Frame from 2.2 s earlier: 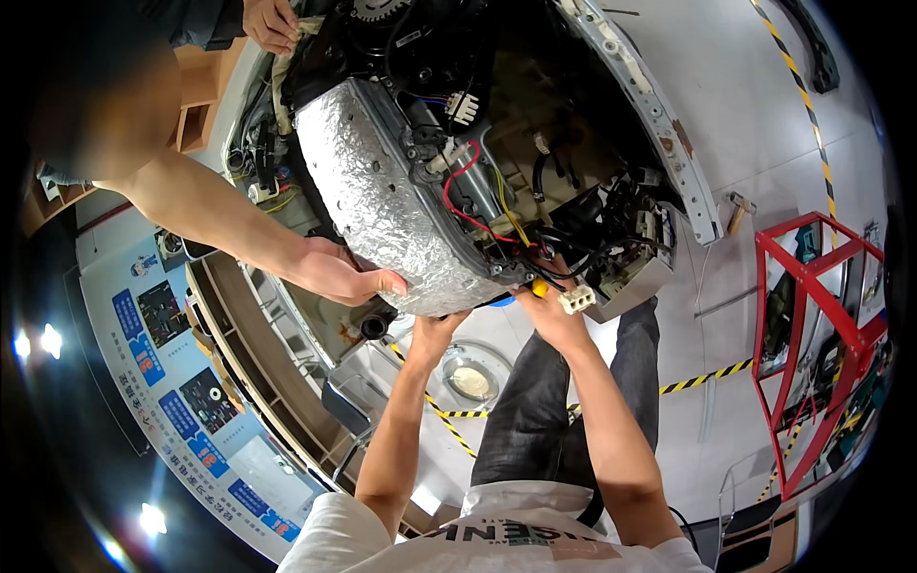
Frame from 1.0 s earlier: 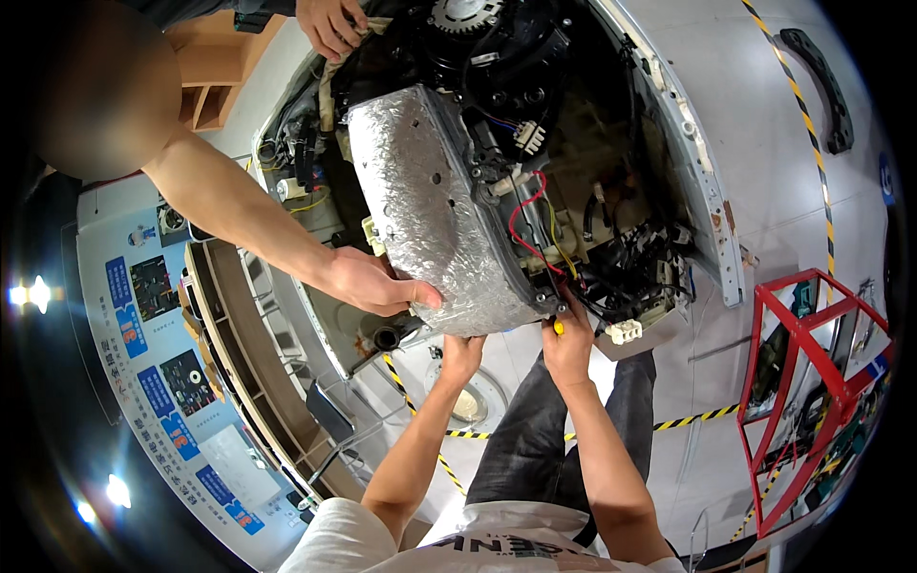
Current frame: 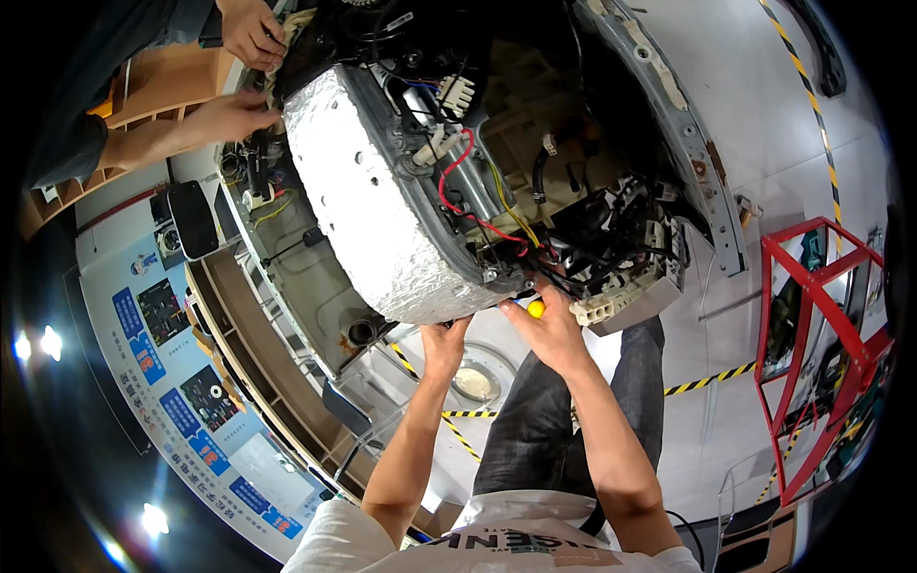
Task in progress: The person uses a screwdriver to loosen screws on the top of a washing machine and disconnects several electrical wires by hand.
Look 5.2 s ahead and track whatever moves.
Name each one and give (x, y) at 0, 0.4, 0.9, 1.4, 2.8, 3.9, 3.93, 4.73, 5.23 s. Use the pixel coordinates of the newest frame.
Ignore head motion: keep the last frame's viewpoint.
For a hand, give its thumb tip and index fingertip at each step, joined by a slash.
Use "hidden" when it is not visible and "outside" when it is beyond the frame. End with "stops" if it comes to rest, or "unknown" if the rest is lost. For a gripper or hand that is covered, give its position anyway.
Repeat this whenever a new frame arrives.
yellow and black screwdriver: (536, 308) (541, 304) (572, 320) (577, 328) (593, 344) (159, 216) (150, 169) (193, 92) (187, 92)
foil-covered heater duct: (380, 208) (399, 192) (463, 165) (497, 121) (564, 119) (526, 156) (527, 156) (515, 148) (525, 139)
left hand: (470, 308)/(467, 299) (475, 304)/(473, 297) (497, 309)/(492, 295) (516, 318)/(515, 293) (521, 339)/(517, 312) (528, 326)/(520, 311) (528, 326)/(521, 311) (522, 327)/(516, 311) (525, 334)/(519, 313)
right hand: (507, 304)/(517, 277) (511, 300)/(521, 270) (556, 295)/(562, 271) (578, 289)/(580, 273) (600, 303)/(617, 267) unknown

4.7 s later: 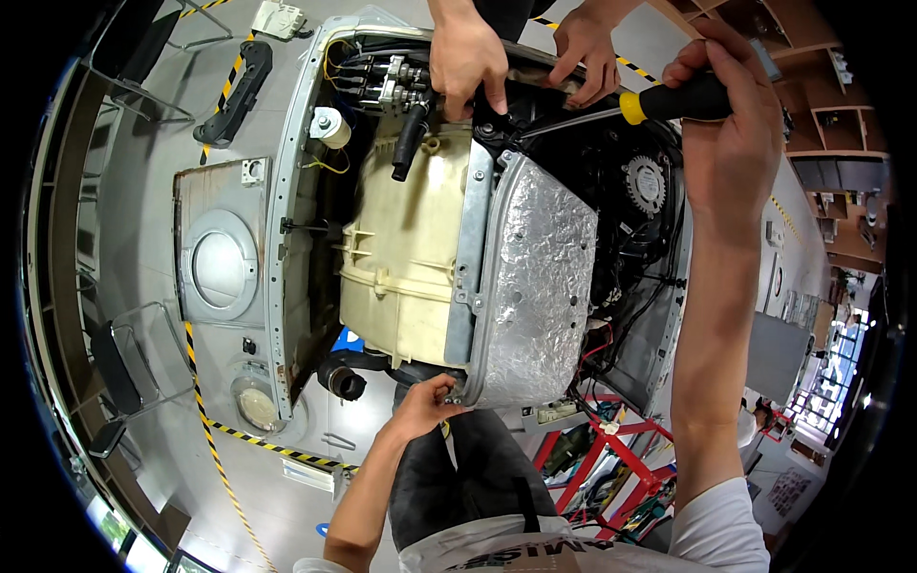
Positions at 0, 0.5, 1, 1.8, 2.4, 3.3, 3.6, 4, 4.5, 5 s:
yellow and black screwdriver: (636, 107) (642, 104) (738, 292) (601, 373) (633, 366) (578, 400) (568, 404) (547, 423) (533, 421) (556, 443)
foil-covered heater duct: (534, 284) (548, 285) (549, 286) (543, 285) (548, 282) (532, 283) (512, 287) (478, 286) (462, 278) (448, 270)
left hand: (464, 407)/(459, 393) (466, 414)/(459, 395) (468, 414)/(461, 395) (465, 412)/(457, 389) (468, 411)/(458, 389) (455, 410)/(456, 392) (454, 410)/(454, 390) (438, 407)/(438, 386) (426, 405)/(421, 379) (406, 401)/(402, 376)
right hand: (726, 58)/(699, 28) (727, 52)/(703, 21) (840, 221)/(817, 173) (574, 359)/(592, 344) (599, 352)/(604, 343) (552, 389)/(574, 381) (544, 391)/(566, 383) (526, 408)/(563, 376) (516, 408)/(557, 377) (506, 414)/(550, 376)

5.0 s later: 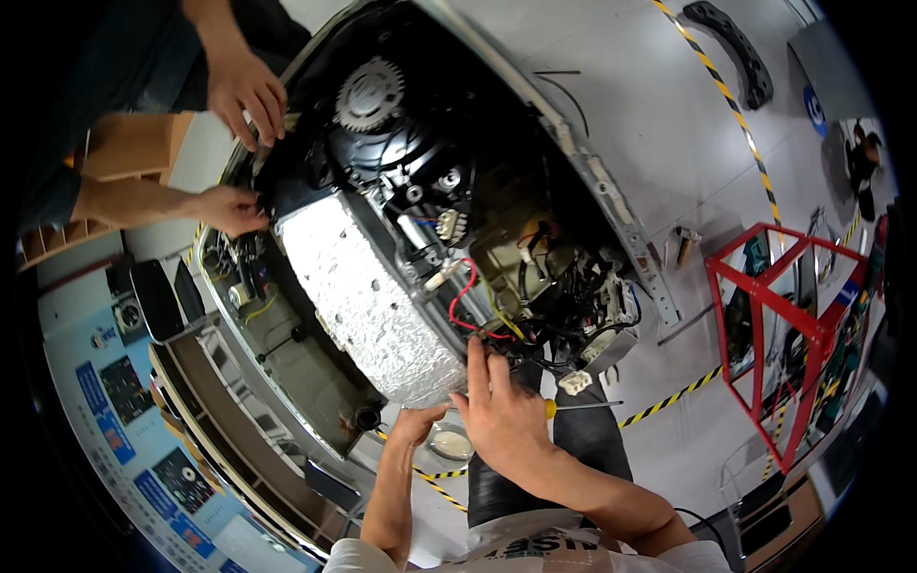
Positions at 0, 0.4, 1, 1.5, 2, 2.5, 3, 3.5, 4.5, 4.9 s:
yellow and black screwdriver: (550, 410) (544, 412) (547, 411) (542, 416) (539, 416) (547, 423) (488, 406) (498, 393) (550, 372) (556, 373)
foil-covered heater duct: (365, 304) (353, 313) (350, 320) (356, 321) (371, 312) (383, 307) (403, 292) (425, 293) (480, 273) (491, 275)
left hand: (450, 405)/(444, 384) (442, 408)/(432, 366) (434, 408)/(429, 373) (433, 409)/(434, 387) (439, 413)/(437, 390) (448, 409)/(444, 390) (458, 395)/(457, 380) (466, 396)/(468, 373) (498, 394)/(498, 370) (494, 402)/(496, 379)
right hand: (460, 403)/(479, 344) (456, 406)/(470, 352) (470, 415)/(468, 354) (467, 419)/(466, 365) (461, 417)/(469, 363) (463, 415)/(474, 360) (471, 396)/(483, 342) (476, 383)/(485, 337) (524, 374)/(539, 341) (530, 381)/(561, 358)

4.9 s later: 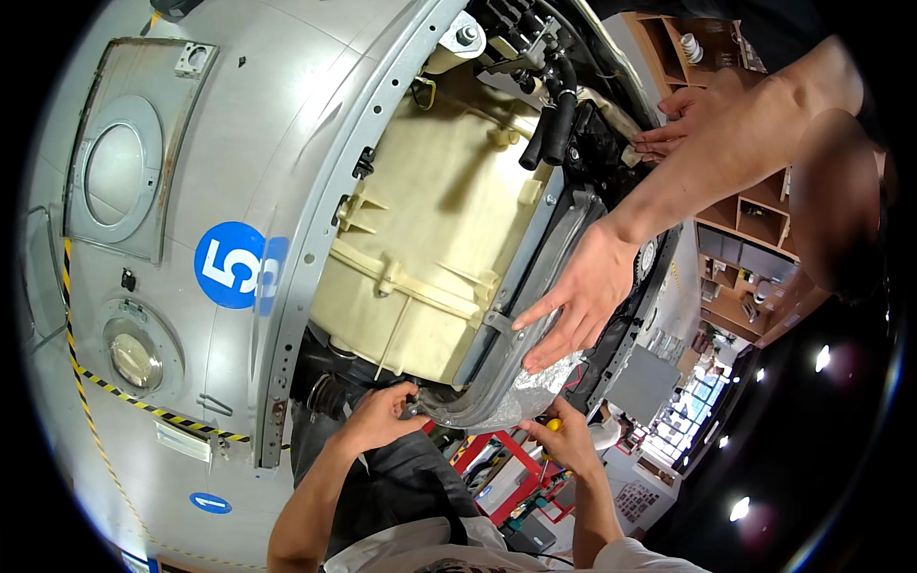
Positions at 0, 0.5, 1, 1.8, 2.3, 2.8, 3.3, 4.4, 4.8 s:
foil-covered heater duct: (542, 344) (540, 350) (536, 349) (531, 347) (533, 348) (554, 322) (570, 318) (581, 313) (578, 314)
right hand: (522, 425)/(538, 417) (523, 429)/(537, 418) (519, 429)/(535, 414) (518, 427)/(542, 422) (518, 429)/(541, 422) (527, 426)/(545, 419) (531, 427)/(545, 415) (546, 417)/(552, 403) (545, 417)/(552, 404)

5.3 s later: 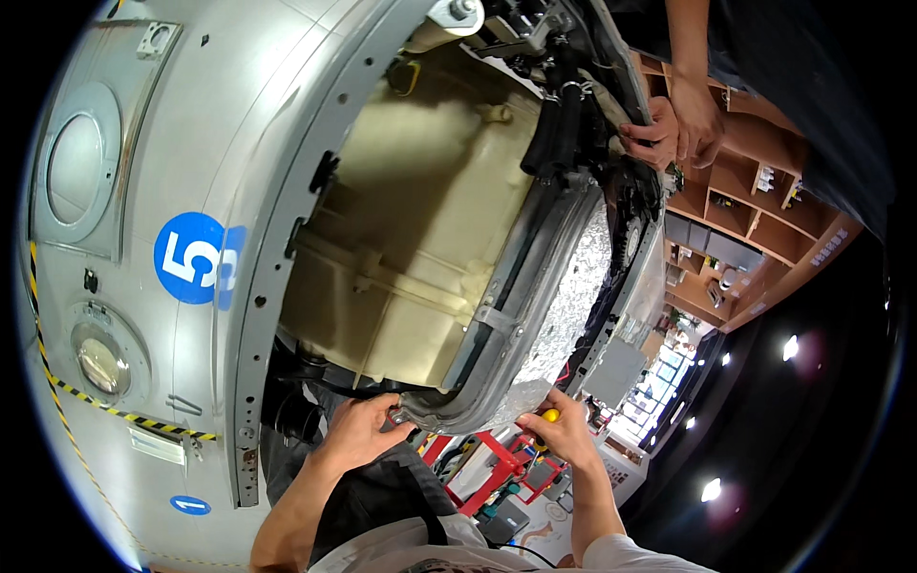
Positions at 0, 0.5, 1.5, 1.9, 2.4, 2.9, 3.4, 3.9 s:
yellow and black screwdriver: (549, 420) (544, 418) (533, 418) (528, 419) (521, 421) (521, 422) hidden hidden
foil-covered heater duct: (552, 315) (537, 309) (505, 301) (491, 299) (466, 300) (453, 294) stops
left hand: (411, 429)/(398, 407) (402, 428)/(390, 404) (380, 424)/(374, 402) (377, 426)/(371, 402) (365, 424)/(365, 400) (356, 428)/(360, 393) (355, 424)/(361, 389) (354, 420)/(358, 390)
right hand: (519, 417)/(529, 409) (512, 418)/(520, 402) (504, 419)/(526, 410) (500, 421)/(521, 412) (498, 419)/(518, 411) (499, 420)/(522, 413) (493, 419)/(518, 409) (487, 420)/(511, 410)

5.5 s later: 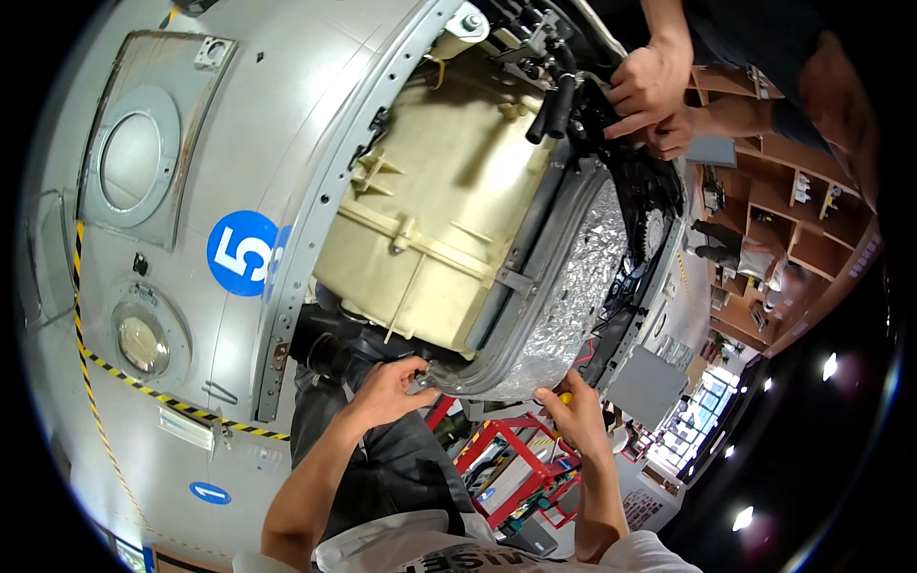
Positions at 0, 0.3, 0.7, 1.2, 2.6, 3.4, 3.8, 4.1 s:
yellow and black screwdriver: (565, 398) (561, 399) (550, 391) (557, 380) (544, 425) (686, 296) (749, 205) (722, 162)
foil-covered heater duct: (566, 294) (585, 286) (596, 291) (570, 302) (664, 196) stops
left hand: (434, 395)/(424, 375) (428, 394)/(420, 376) (417, 381)/(412, 359) (426, 406)/(411, 387) (578, 110)/(601, 110) (562, 111)/(589, 106) (566, 123)/(588, 115) (564, 119)/(587, 113)
right hand: (539, 392)/(554, 389) (534, 392)/(552, 388) (527, 385)/(548, 376) (532, 373)/(542, 364) (522, 408)/(542, 404) unknown

